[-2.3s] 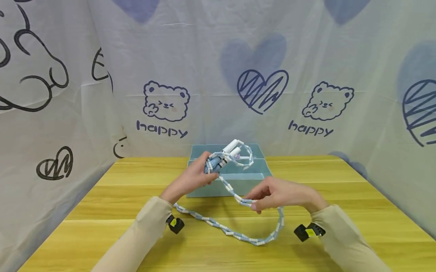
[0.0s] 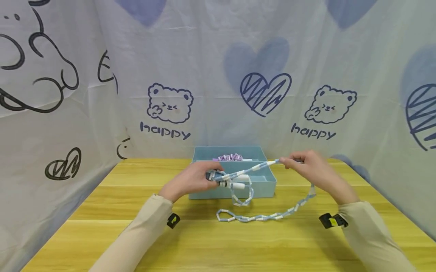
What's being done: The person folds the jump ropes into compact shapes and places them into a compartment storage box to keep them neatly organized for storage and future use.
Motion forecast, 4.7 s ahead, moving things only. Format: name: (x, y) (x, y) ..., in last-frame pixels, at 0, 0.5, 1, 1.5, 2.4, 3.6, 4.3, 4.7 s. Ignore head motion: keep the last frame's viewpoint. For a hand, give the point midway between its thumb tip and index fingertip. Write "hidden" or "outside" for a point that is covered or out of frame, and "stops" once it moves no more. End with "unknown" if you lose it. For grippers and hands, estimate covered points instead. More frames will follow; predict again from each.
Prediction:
blue and white beaded jump rope: (225, 179) (231, 182) (242, 189) (234, 181) (217, 158) (231, 174) (232, 181) (231, 182)
left hand: (219, 178) (227, 181) (242, 185) (232, 177) (216, 158) (230, 173) (234, 183) (233, 180)
right hand: (279, 165) (283, 158) (298, 160) (291, 157) (265, 190) (237, 186) (233, 160) (238, 162)

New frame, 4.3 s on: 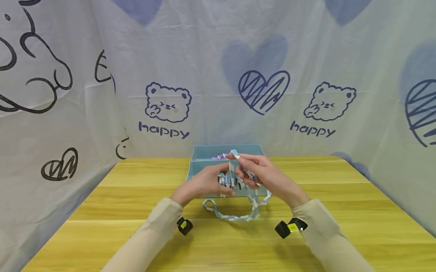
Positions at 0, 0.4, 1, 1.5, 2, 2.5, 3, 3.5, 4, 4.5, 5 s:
blue and white beaded jump rope: (230, 180) (229, 180) (229, 179) (229, 182) (229, 182) (230, 184) (237, 189) (228, 178) (219, 167) (212, 160) (212, 164)
left hand: (233, 182) (232, 179) (226, 180) (223, 182) (224, 183) (225, 180) (238, 183) (228, 174) (219, 162) (211, 156) (213, 161)
right hand: (231, 158) (236, 160) (256, 161) (261, 145) (264, 139) (279, 144) (280, 153) (270, 159) (264, 170) (243, 190) (237, 201)

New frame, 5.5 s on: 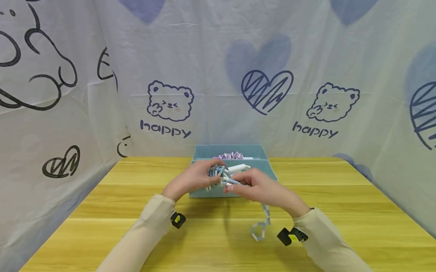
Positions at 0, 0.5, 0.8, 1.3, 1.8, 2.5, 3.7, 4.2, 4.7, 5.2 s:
blue and white beaded jump rope: (222, 174) (228, 184) (227, 183) (227, 183) (224, 184) (226, 185) (221, 170) (217, 167) (222, 169) (225, 174)
left hand: (223, 172) (231, 181) (233, 183) (225, 179) (224, 178) (226, 176) (222, 163) (219, 159) (223, 162) (227, 169)
right hand: (227, 189) (232, 170) (230, 167) (248, 161) (269, 153) (283, 156) (272, 175) (253, 203) (243, 204) (238, 178)

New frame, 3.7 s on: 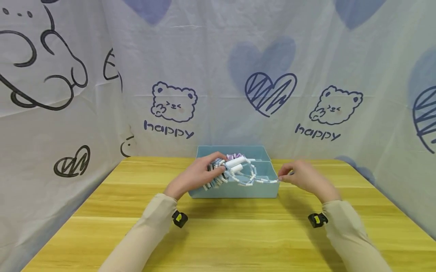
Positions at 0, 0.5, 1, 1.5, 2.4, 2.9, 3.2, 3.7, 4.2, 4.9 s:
blue and white beaded jump rope: (224, 171) (220, 168) (225, 170) (228, 175) (235, 188) (238, 188) (241, 194) (234, 187) (231, 173) (227, 182)
left hand: (225, 164) (223, 160) (227, 163) (230, 171) (238, 179) (241, 176) (245, 187) (238, 178) (233, 165) (232, 168)
right hand: (274, 177) (256, 204) (246, 205) (242, 180) (253, 152) (257, 153) (259, 157) (264, 157) (253, 164) (253, 163)

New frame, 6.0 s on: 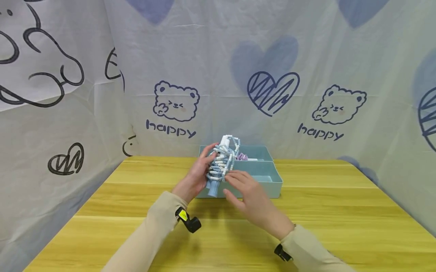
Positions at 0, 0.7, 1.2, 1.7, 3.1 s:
blue and white beaded jump rope: (221, 163) (229, 159) (233, 158) (220, 154) (242, 166)
left hand: (215, 147) (229, 151) (231, 156) (223, 154) (230, 164)
right hand: (222, 181) (223, 179) (226, 181) (250, 160) (263, 158)

